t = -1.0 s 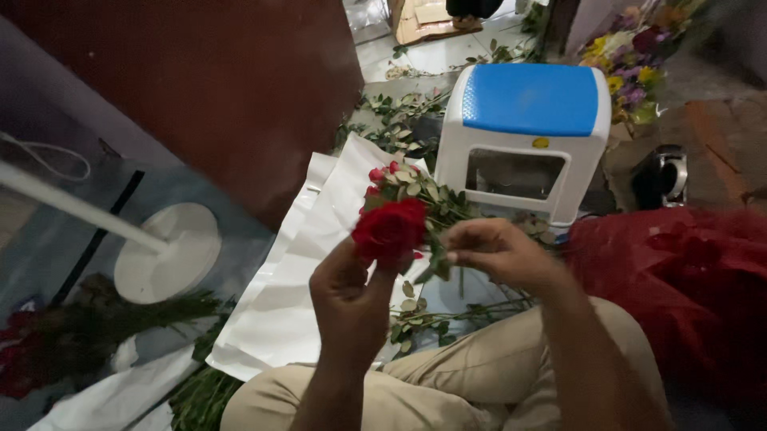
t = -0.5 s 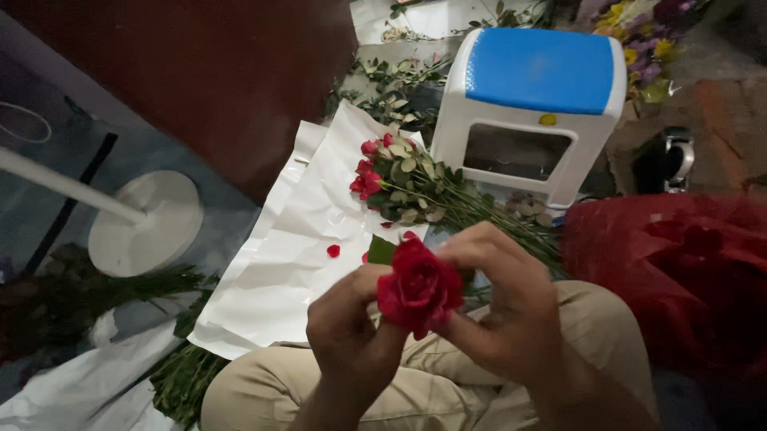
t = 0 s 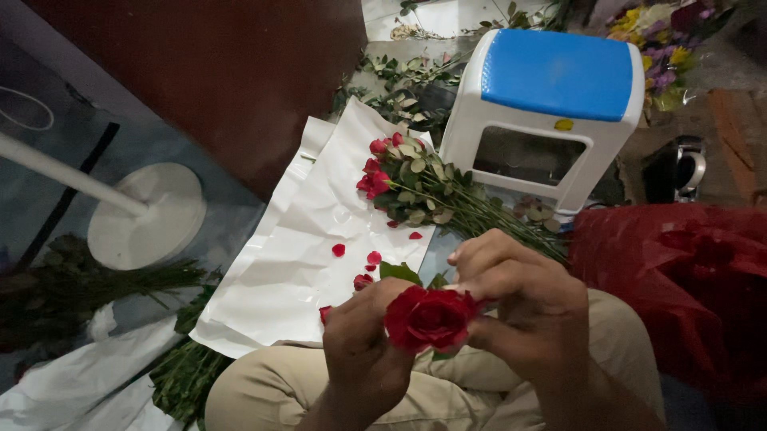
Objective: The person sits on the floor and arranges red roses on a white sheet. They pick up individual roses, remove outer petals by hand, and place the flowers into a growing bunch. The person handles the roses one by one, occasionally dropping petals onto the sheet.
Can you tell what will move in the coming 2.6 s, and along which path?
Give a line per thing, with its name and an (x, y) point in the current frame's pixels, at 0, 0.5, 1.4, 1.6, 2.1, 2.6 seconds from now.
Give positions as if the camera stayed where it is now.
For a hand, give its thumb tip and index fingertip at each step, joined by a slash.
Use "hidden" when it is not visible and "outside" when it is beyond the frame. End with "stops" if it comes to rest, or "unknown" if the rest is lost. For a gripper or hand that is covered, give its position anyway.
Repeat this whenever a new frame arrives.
long-stemmed red rose: (429, 318) (408, 323) (432, 354) outside (379, 386) (174, 283)
left hand: (434, 312)/(432, 314) (440, 321)/(420, 304) (413, 367)/(438, 308) (402, 405)/(453, 398) (345, 374)/(412, 360) (216, 284)/(199, 264)
right hand: (451, 330)/(462, 302) (458, 325)/(485, 309) outside/(454, 336) outside/(416, 368) (646, 280)/(620, 263) (437, 311)/(430, 259)

